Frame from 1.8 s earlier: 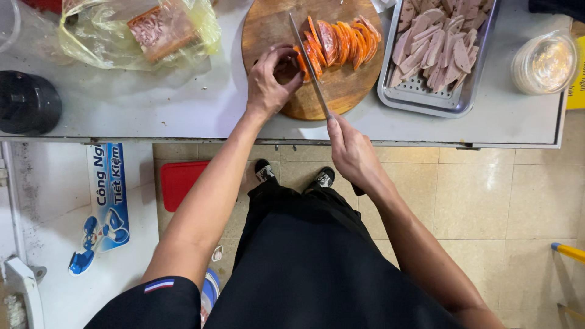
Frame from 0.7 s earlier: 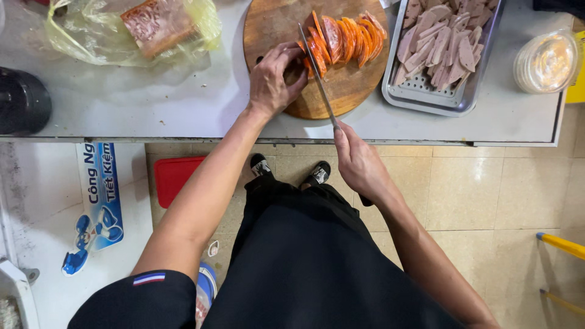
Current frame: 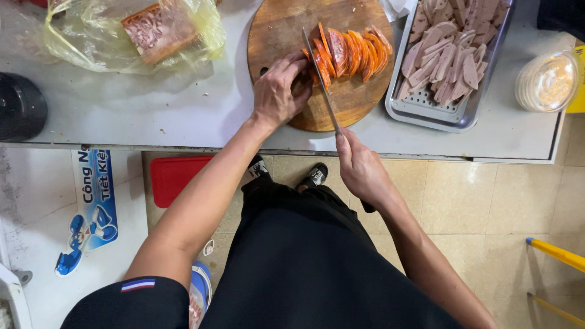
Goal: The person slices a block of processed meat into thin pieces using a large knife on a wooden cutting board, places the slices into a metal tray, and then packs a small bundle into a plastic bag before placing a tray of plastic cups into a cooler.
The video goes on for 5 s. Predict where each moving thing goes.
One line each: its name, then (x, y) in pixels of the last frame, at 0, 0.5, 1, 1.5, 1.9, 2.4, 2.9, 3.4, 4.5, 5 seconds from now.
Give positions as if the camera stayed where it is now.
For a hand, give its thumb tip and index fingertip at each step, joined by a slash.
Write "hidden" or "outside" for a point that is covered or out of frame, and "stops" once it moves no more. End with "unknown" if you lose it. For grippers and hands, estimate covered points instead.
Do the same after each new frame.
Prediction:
large knife with wooden handle: (333, 117) (332, 114) (332, 118) (332, 109) (330, 108) (329, 102) (323, 92) (333, 140) (382, 124) (373, 115)
bunch of orange-skinned meat slices: (350, 54) (350, 54) (350, 54) (350, 54) (350, 54) (350, 54) (350, 54) (350, 54) (346, 67) (332, 55)
orange-skinned meat end piece: (310, 70) (309, 69) (308, 67) (309, 64) (309, 63) (309, 63) (300, 55) (291, 48) (320, 49) hidden
left hand: (306, 82)/(305, 64) (309, 79)/(304, 59) (306, 75)/(305, 57) (306, 78)/(307, 60) (307, 79)/(308, 61) (310, 81)/(309, 63) (308, 77)/(303, 59) (299, 58)/(282, 39) (336, 46)/(324, 14) (354, 32)/(370, 15)
right hand: (341, 136)/(339, 127) (339, 134)/(338, 120) (337, 137)/(338, 123) (339, 129)/(338, 120) (338, 126)/(339, 120) (335, 116)/(333, 110) (329, 111)/(325, 98) (343, 154)/(338, 145) (387, 144)/(388, 127) (369, 140)/(375, 128)

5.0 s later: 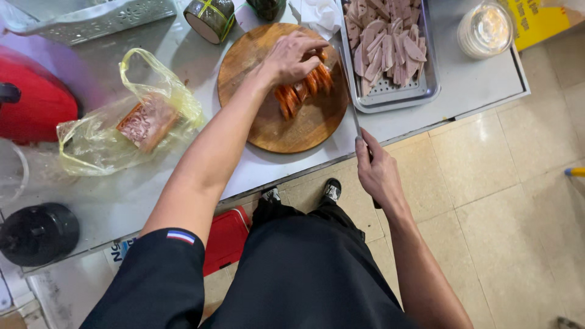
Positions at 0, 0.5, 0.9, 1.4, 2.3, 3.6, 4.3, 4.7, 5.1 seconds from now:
large knife with wooden handle: (356, 119) (346, 139) (328, 141) (322, 160) (308, 154) (420, 115) (438, 86) (434, 92) (428, 92)
bunch of orange-skinned meat slices: (303, 84) (294, 85) (292, 88) (313, 106) (310, 100) (377, 81) (394, 89) (392, 91) (383, 92)
orange-edged meat slice: hidden hidden hidden hidden hidden (322, 55) (322, 55) (322, 55) (301, 48)
left hand: (316, 60)/(324, 43) (287, 136)/(306, 68) (280, 126)/(315, 73) (322, 142)/(324, 86) (315, 117)/(317, 78) (373, 83)/(349, 76) (344, 72)/(315, 65) (341, 75)/(322, 64) (300, 44)/(279, 42)
right hand: (359, 141)/(362, 130) (356, 154)/(344, 162) (335, 156)/(326, 150) (331, 176)/(320, 170) (308, 169)/(311, 152) (434, 115)/(408, 109) (462, 94)/(435, 81) (458, 101)/(431, 88) (450, 104)/(428, 88)

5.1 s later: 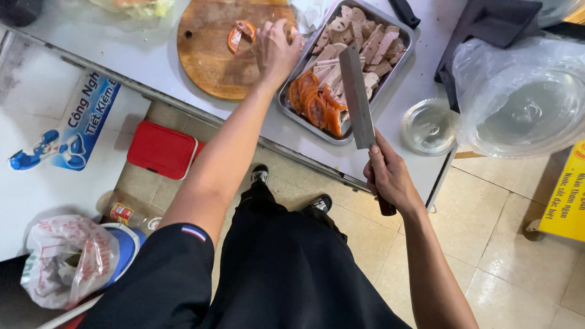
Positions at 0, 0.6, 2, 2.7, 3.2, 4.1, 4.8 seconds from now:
large knife with wooden handle: (363, 128) (342, 113) (258, 121) (380, 137) (257, 74) (231, 48) (231, 48)
pair of curved meat slices: (239, 35) (239, 35) (269, 59) (361, 76) hidden hidden hidden
yellow plastic bag: (133, 6) (133, 6) (133, 6) (133, 6) (133, 6) (133, 6) (115, 15)
left hand: (300, 35)/(285, 23) (328, 55)/(323, 45) (277, 61)/(277, 31) (357, 62)/(362, 42) (208, 12)/outside (114, 9)/outside outside
right hand: (371, 147)/(369, 126) (345, 139)/(353, 123) (272, 139)/(264, 138) (382, 156)/(378, 143) (264, 103)/(268, 85) outside outside

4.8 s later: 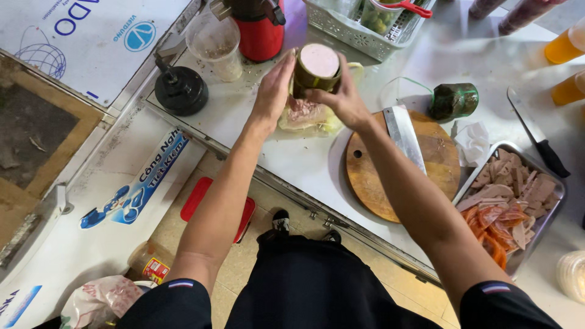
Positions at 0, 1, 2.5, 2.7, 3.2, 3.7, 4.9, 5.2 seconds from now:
yellow plastic bag: (309, 111) (322, 97) (304, 102) (317, 98) (318, 106) (315, 131) (304, 124) (306, 127)
leaf-wrapped roll with yellow ties: (317, 71) (321, 107) (321, 107) (325, 104) (318, 132) hidden hidden hidden
leaf-wrapped roll with green ties: (454, 101) (447, 105) (282, 108) (288, 105) hidden hidden hidden hidden
left hand: (287, 56)/(294, 49) (263, 64)/(274, 59) (268, 73)/(277, 48) (269, 64)/(279, 41) outside/(337, 4) (307, 52)/(306, 67) (307, 68)/(302, 70) (315, 60)/(300, 73)
right hand: (305, 99)/(321, 51) (446, 125)/(444, 78) (339, 132)/(334, 90) (391, 122)/(388, 97) (332, 65)/(335, 78) (312, 69)/(314, 71) (306, 110)/(305, 84) (317, 97)/(316, 99)

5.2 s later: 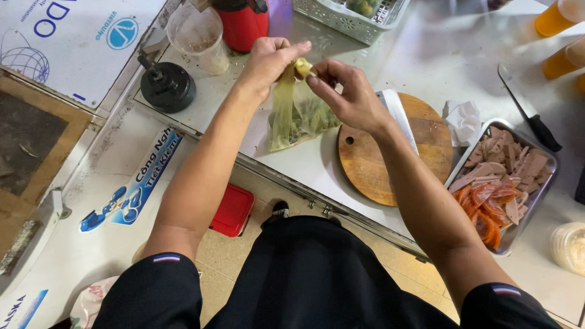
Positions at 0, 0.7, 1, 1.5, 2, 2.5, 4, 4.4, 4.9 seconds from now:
yellow plastic bag: (302, 114) (310, 118) (305, 126) (307, 134) (308, 130) (312, 139) (326, 129) (301, 128) (201, 165)
left hand: (306, 44)/(292, 59) (298, 57)/(302, 56) (320, 81)/(321, 85) (329, 87)/(349, 60) (304, 68)/(304, 71) (312, 119)/(324, 112) (324, 107)/(327, 103) (312, 122)/(306, 92) (205, 149)/(187, 137)
right hand: (310, 83)/(309, 85) (341, 97)/(341, 98) (328, 97)/(320, 84) (319, 103)/(314, 114) (323, 101)/(314, 105) (319, 121)/(318, 112) (356, 112)/(358, 105) (315, 116)/(311, 102) (202, 139)/(190, 136)

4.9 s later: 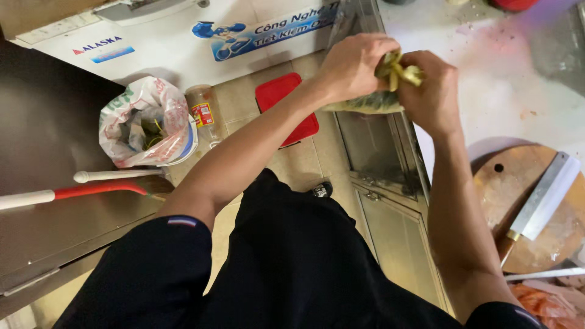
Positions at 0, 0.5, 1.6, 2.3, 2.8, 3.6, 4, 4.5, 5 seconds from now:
yellow plastic bag: (377, 93) (309, 41) outside outside outside outside outside (313, 10) (348, 21)
left hand: (392, 84)/(390, 60) (303, 27)/(304, 17) outside outside outside outside outside outside (308, 7)/outside
right hand: (407, 74)/(402, 63) (337, 21)/outside outside (461, 17)/(459, 50) outside/(535, 1) outside outside (309, 4)/outside (357, 2)/(358, 13)

